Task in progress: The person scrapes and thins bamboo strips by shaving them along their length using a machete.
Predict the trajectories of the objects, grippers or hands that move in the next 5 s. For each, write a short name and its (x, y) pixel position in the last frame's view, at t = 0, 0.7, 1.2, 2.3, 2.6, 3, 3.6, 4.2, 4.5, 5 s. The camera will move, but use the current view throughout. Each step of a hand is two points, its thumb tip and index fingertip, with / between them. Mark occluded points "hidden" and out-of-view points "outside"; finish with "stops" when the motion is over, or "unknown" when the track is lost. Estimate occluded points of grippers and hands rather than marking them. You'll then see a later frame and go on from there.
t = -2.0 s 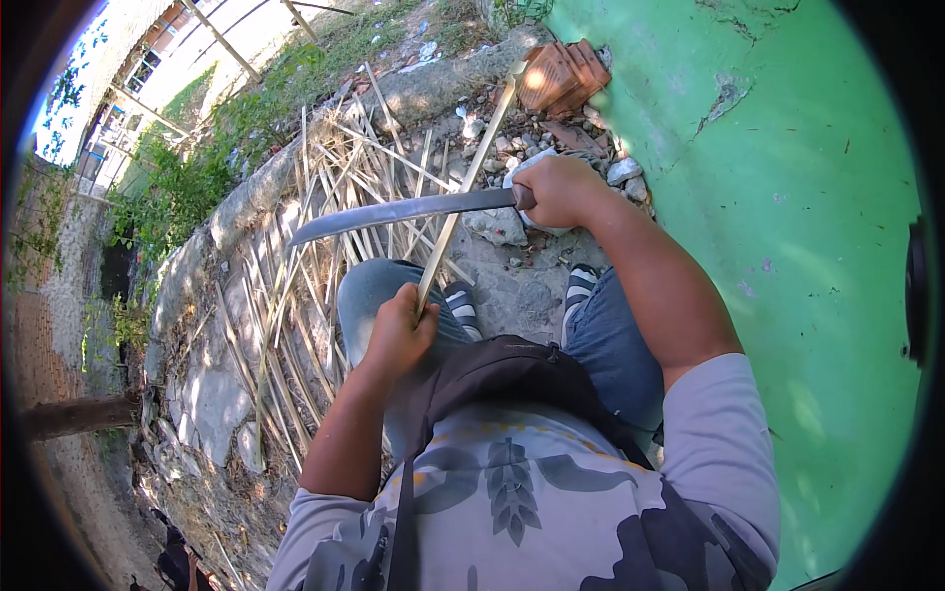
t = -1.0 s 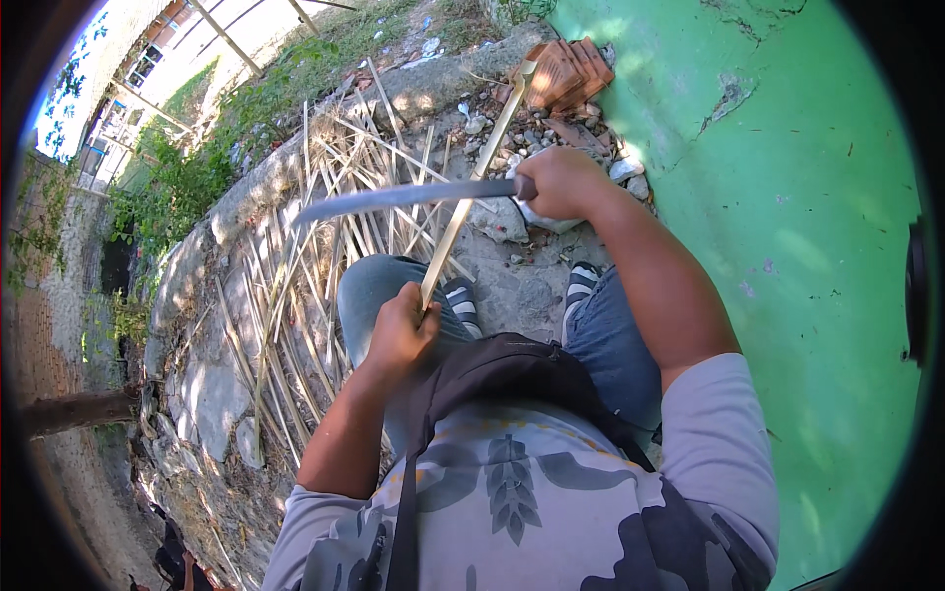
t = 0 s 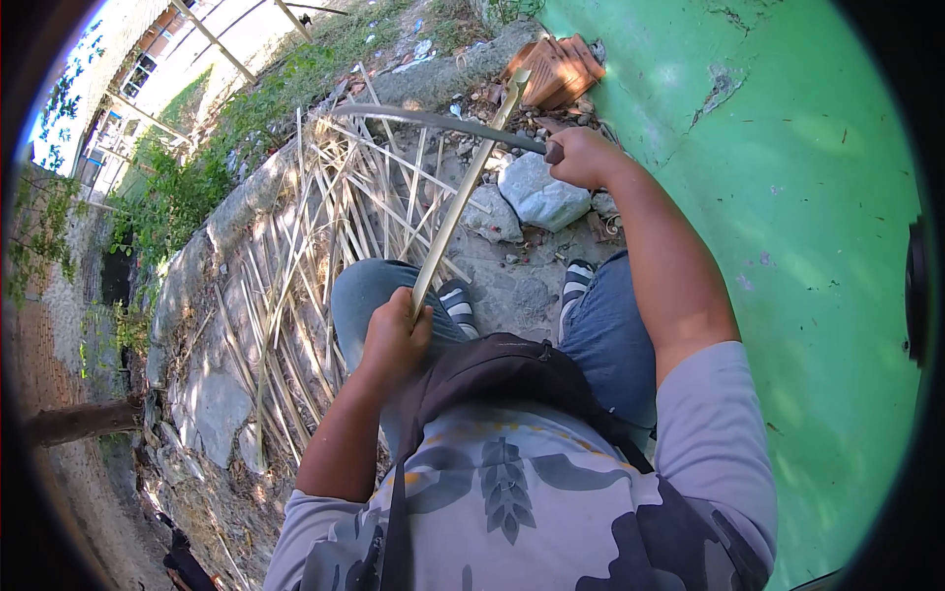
machete with wooden handle: (467, 127) (456, 141) (488, 101) (590, 52) (599, 50) (580, 44) (573, 49) (576, 49) (603, 50) (500, 46)
long bamboo strip: (458, 204) (470, 210) (474, 210) (488, 212) (468, 200) stops
left hand: (429, 310)/(413, 313) (428, 316)/(414, 318) (431, 316)/(417, 316) (432, 314)/(431, 317) (430, 311)/(435, 306) (427, 308)/(430, 310) (425, 309)/(430, 311) (425, 310)/(431, 314) (422, 308)/(428, 313) (427, 308)/(433, 305)
right hand: (552, 172)/(552, 166) (555, 166)/(553, 160) (569, 153)/(566, 145) (597, 118)/(606, 117) (583, 109)/(588, 112) (557, 100)/(560, 101) (551, 95)/(559, 113) (553, 94)/(558, 106) (574, 90)/(578, 100) (579, 119)/(597, 111)

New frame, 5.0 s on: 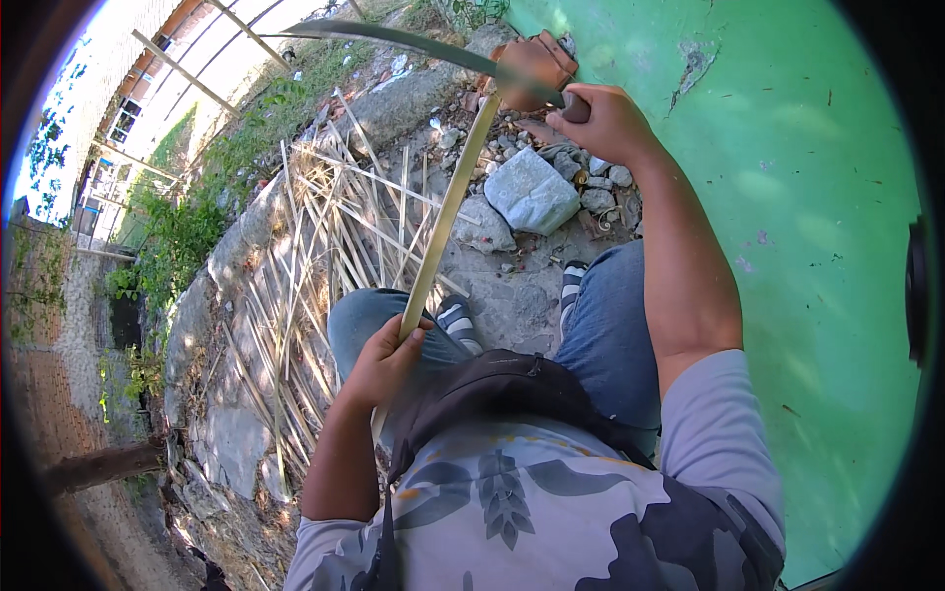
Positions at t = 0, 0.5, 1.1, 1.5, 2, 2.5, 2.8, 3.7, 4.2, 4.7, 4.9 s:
machete with wooden handle: (461, 58) (470, 107) (459, 128) (468, 105) (483, 83) (497, 67) (428, 96) (588, 48) (611, 38) (465, 74) (442, 150)
long bamboo strip: (444, 219) (440, 215) (456, 223) (452, 215) (448, 210) (463, 222) (463, 225) (497, 225) (502, 220) (438, 207) (420, 210)
left hand: (421, 331)/(427, 327) (419, 328)/(423, 327) (424, 330)/(426, 327) (423, 324)/(423, 327) (421, 323)/(422, 325) (427, 327)/(426, 329) (429, 327)/(429, 329) (434, 335)/(436, 337) (435, 335)/(438, 335) (414, 320)/(422, 333) (405, 316)/(411, 335)
right hand: (551, 121)/(570, 110) (556, 138)/(565, 128) (552, 143)/(555, 135) (555, 138)/(561, 127) (542, 158)/(559, 155) (518, 130)/(527, 120) (499, 155)/(504, 145) (566, 80)/(596, 102) (580, 76)/(597, 93) (558, 125)/(566, 114) (542, 150)/(543, 138)

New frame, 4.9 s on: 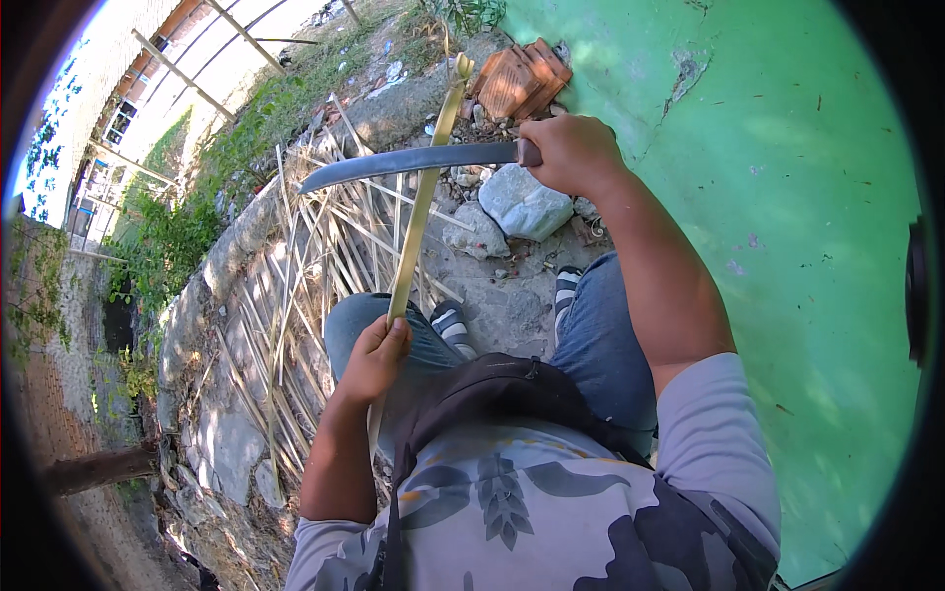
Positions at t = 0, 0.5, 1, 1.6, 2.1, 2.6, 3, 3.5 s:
machete with wooden handle: (443, 155) (440, 176) (448, 143) (392, 147) (390, 136) (391, 177) (384, 187) (384, 145)
long bamboo strip: (419, 214) (437, 223) (445, 213) (433, 211) (426, 231) (395, 271) (429, 259) (347, 263)
left hand: (403, 319)/(409, 338) (413, 322)/(416, 338) (418, 307)/(423, 324) (420, 275)/(427, 291) (390, 348)/(358, 317) (375, 454)/(379, 452) (378, 435)/(378, 426) (353, 412)/(351, 414)
right hand: (540, 157)/(542, 145) (526, 167)/(529, 158) (526, 180)/(531, 167) (472, 217)/(468, 200) (471, 216)/(454, 199) (476, 229)/(460, 208) (484, 203)/(485, 184) (478, 185)/(490, 166)

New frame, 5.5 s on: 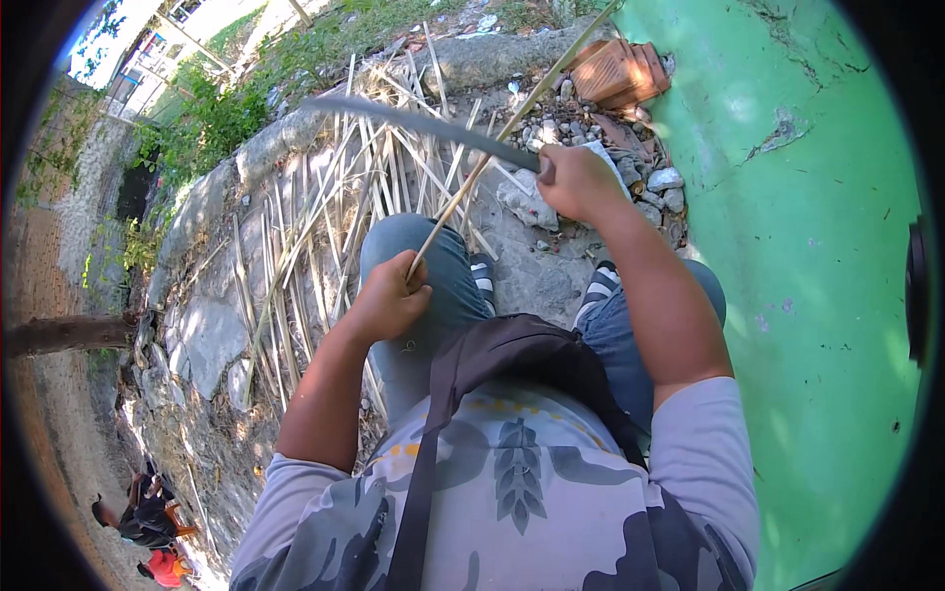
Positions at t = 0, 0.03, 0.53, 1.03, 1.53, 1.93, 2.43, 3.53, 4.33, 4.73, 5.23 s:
machete with wooden handle: (455, 133) (487, 102) (504, 91) (527, 78) (533, 72) (495, 114) (450, 198) (465, 150) (491, 127) (476, 130) (422, 163)
long bamboo strip: (478, 168) (481, 166) (473, 157) (491, 161) (489, 156) (496, 163) (499, 174) (487, 173) (465, 136) (439, 135) (445, 144)
left hand: (427, 292)/(417, 284) (429, 291)/(419, 282) (423, 289)/(420, 278) (425, 290)/(422, 279) (423, 289)/(420, 281) (423, 290)/(420, 281) (426, 290)/(421, 284) (426, 287)/(419, 282) (427, 279)/(418, 272) (431, 270)/(413, 264) (424, 285)/(413, 270)
right hand: (536, 189)/(540, 178) (546, 172)/(550, 161) (543, 176)/(546, 160) (565, 159)/(571, 150) (574, 151)/(579, 142) (566, 179)/(570, 170) (553, 199)/(554, 189) (556, 181)/(557, 175) (581, 195)/(594, 168) (542, 180)/(561, 162) (511, 185)/(543, 179)

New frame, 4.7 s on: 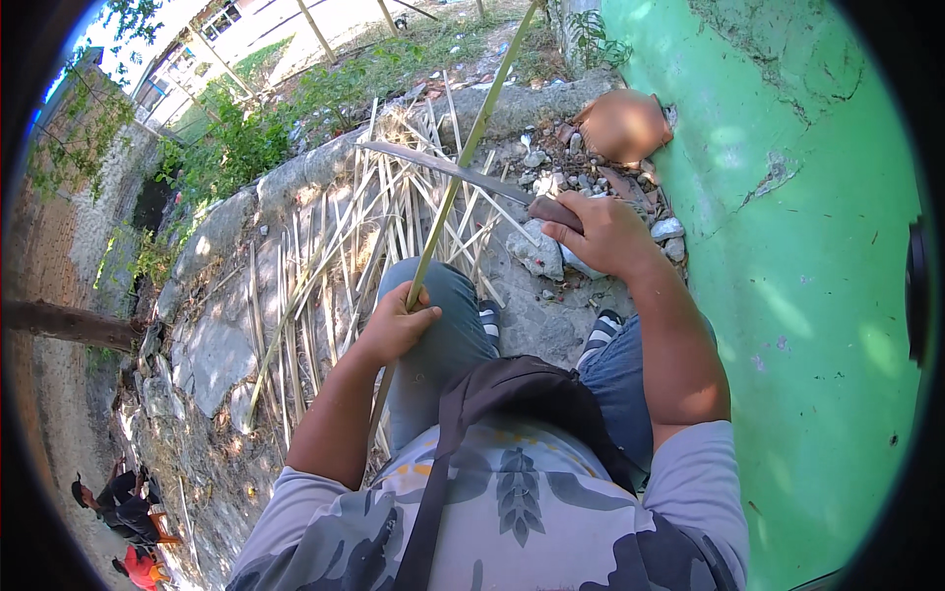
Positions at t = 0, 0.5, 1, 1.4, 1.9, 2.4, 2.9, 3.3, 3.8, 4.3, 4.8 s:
machete with wooden handle: (487, 183) (437, 212) (443, 213) (426, 246) (441, 228) (450, 211) (460, 203) (440, 233) (475, 174) (439, 215) (439, 216)
long bamboo strip: (453, 186) (459, 194) (468, 201) (462, 210) (461, 209) (468, 204) (469, 216) (474, 218) (477, 216) (462, 213) (461, 215)
left hand: (441, 312)/(424, 306) (433, 325)/(423, 311) (435, 330)/(424, 313) (433, 328)/(423, 309) (440, 324)/(424, 308) (447, 326)/(426, 311) (444, 328)/(426, 311) (447, 329)/(431, 316) (439, 327)/(433, 313) (430, 326)/(427, 306) (430, 328)/(428, 312)
right hand: (546, 231)/(565, 215) (518, 235)/(547, 230) (520, 236)/(545, 233) (508, 255)/(535, 245) (517, 247)/(542, 242) (520, 240)/(542, 237) (518, 237)/(544, 238) (512, 251)/(542, 246) (520, 233)/(547, 237) (496, 255)/(525, 249) (502, 248)/(533, 246)

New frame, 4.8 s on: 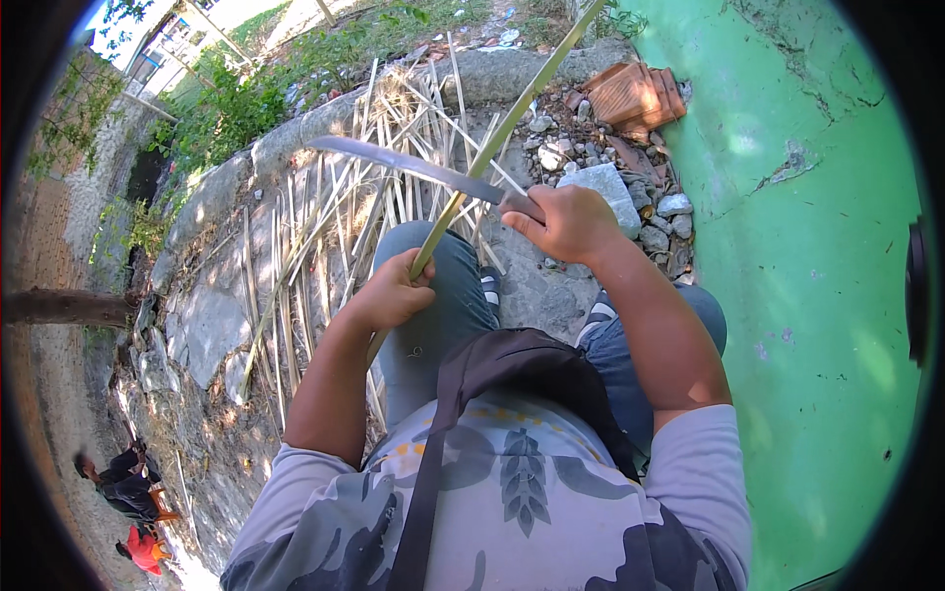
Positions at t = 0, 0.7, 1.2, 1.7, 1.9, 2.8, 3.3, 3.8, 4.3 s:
machete with wooden handle: (447, 177) (480, 139) (530, 121) (532, 107) (543, 105) (564, 54) (441, 105) (420, 117) (439, 60)
long bamboo strip: (471, 177) (479, 171) (487, 166) (509, 168) (511, 172) (504, 159) (520, 151) (436, 120) (159, 168)
left hand: (432, 296)/(431, 278) (437, 294)/(434, 275) (436, 295)/(434, 278) (435, 302)/(434, 286) (434, 302)/(434, 288) (441, 255)/(445, 275) (455, 260)/(454, 273) (379, 222)/(376, 237) (149, 140)/(170, 134)
right hand: (514, 214)/(546, 214) (529, 197)/(556, 202) (555, 181)/(574, 187) (585, 166)/(610, 177) (588, 161)/(614, 175) (587, 145)/(595, 154) (516, 204)/(517, 185) (528, 214)/(523, 193) (531, 197)/(530, 183)

